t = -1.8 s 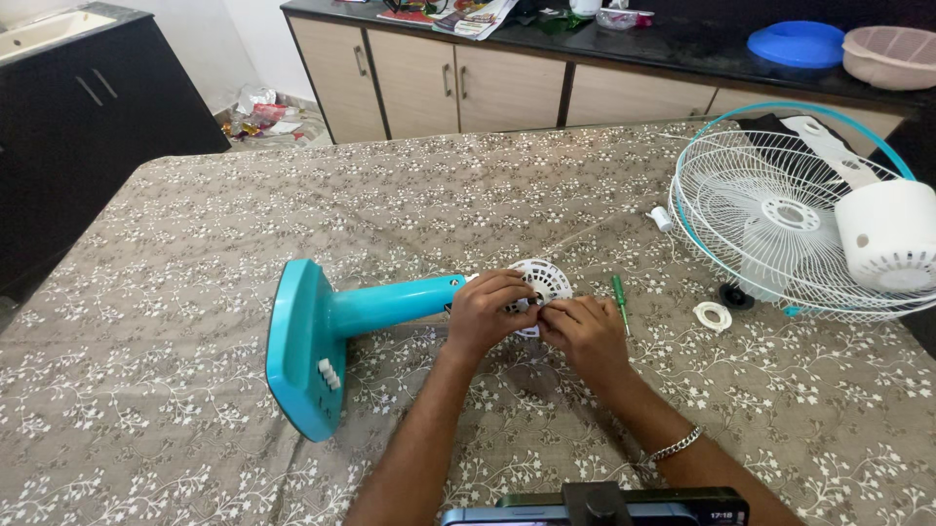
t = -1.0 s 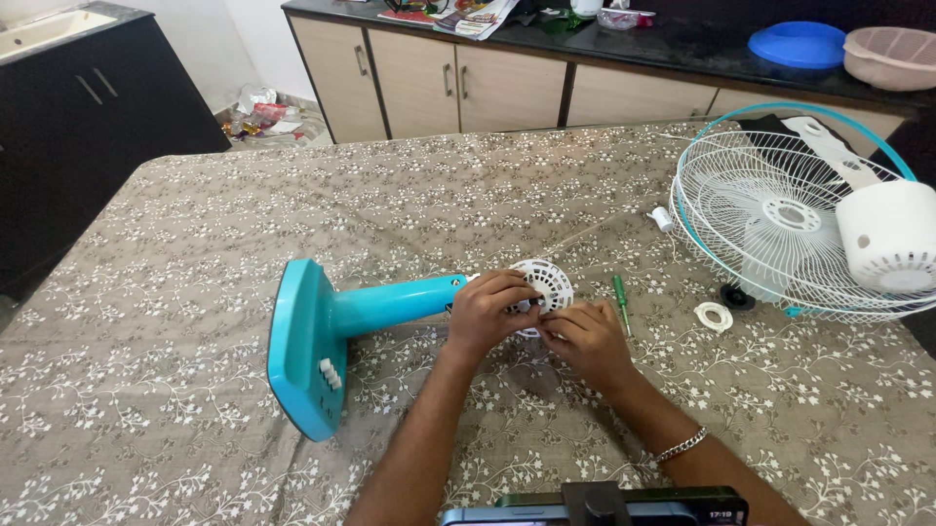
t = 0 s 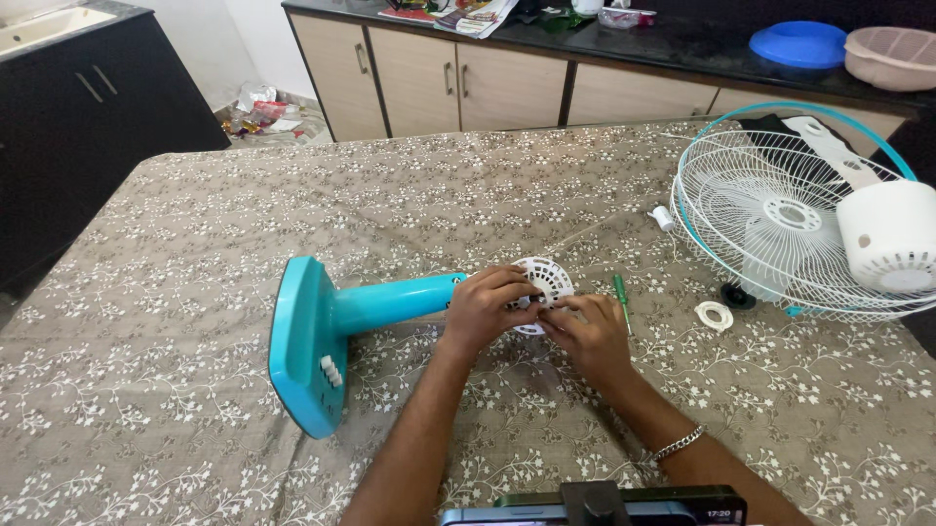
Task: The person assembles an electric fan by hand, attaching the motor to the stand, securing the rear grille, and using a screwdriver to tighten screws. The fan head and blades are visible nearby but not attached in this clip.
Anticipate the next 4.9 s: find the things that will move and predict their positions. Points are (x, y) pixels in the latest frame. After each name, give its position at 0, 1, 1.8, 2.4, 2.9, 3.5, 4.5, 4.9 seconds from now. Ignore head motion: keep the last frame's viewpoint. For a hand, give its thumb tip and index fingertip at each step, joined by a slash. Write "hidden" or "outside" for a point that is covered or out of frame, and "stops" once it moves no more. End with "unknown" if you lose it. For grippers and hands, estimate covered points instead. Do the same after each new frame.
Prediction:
right hand: (544, 327)/(549, 312) (545, 321)/(546, 306) (545, 329)/(547, 316) (546, 324)/(547, 309) (541, 323)/(546, 309) (541, 328)/(544, 315) (541, 324)/(548, 310) (591, 282)/(614, 267)

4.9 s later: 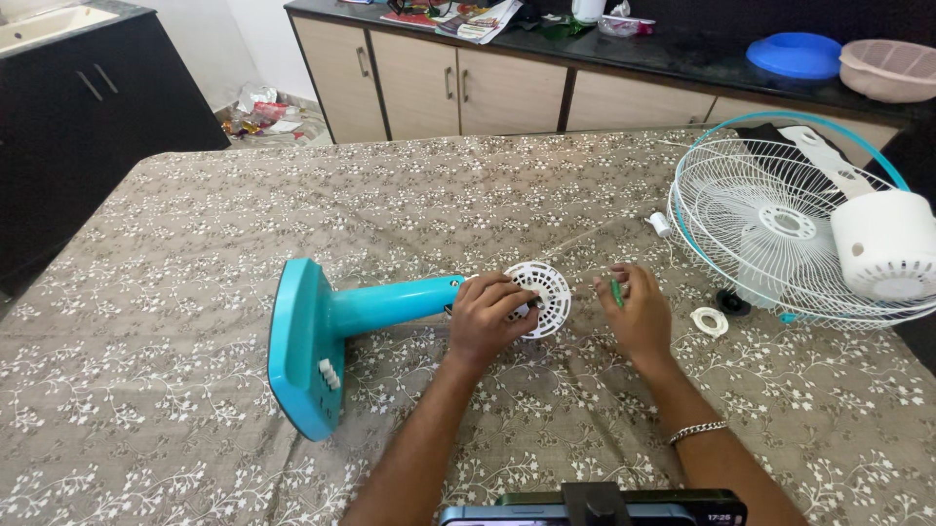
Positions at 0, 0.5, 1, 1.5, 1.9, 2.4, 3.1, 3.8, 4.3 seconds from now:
green-handled screwdriver: (619, 300) (618, 269) (579, 303) (573, 308) stops
right hand: (590, 289)/(612, 275) (614, 275)/(616, 273) (583, 312)/(593, 300) (571, 317)/(581, 301) (562, 328)/(571, 312) (571, 324)/(571, 313) (576, 320)/(569, 308) (568, 325)/(567, 316) (570, 323)/(571, 310)

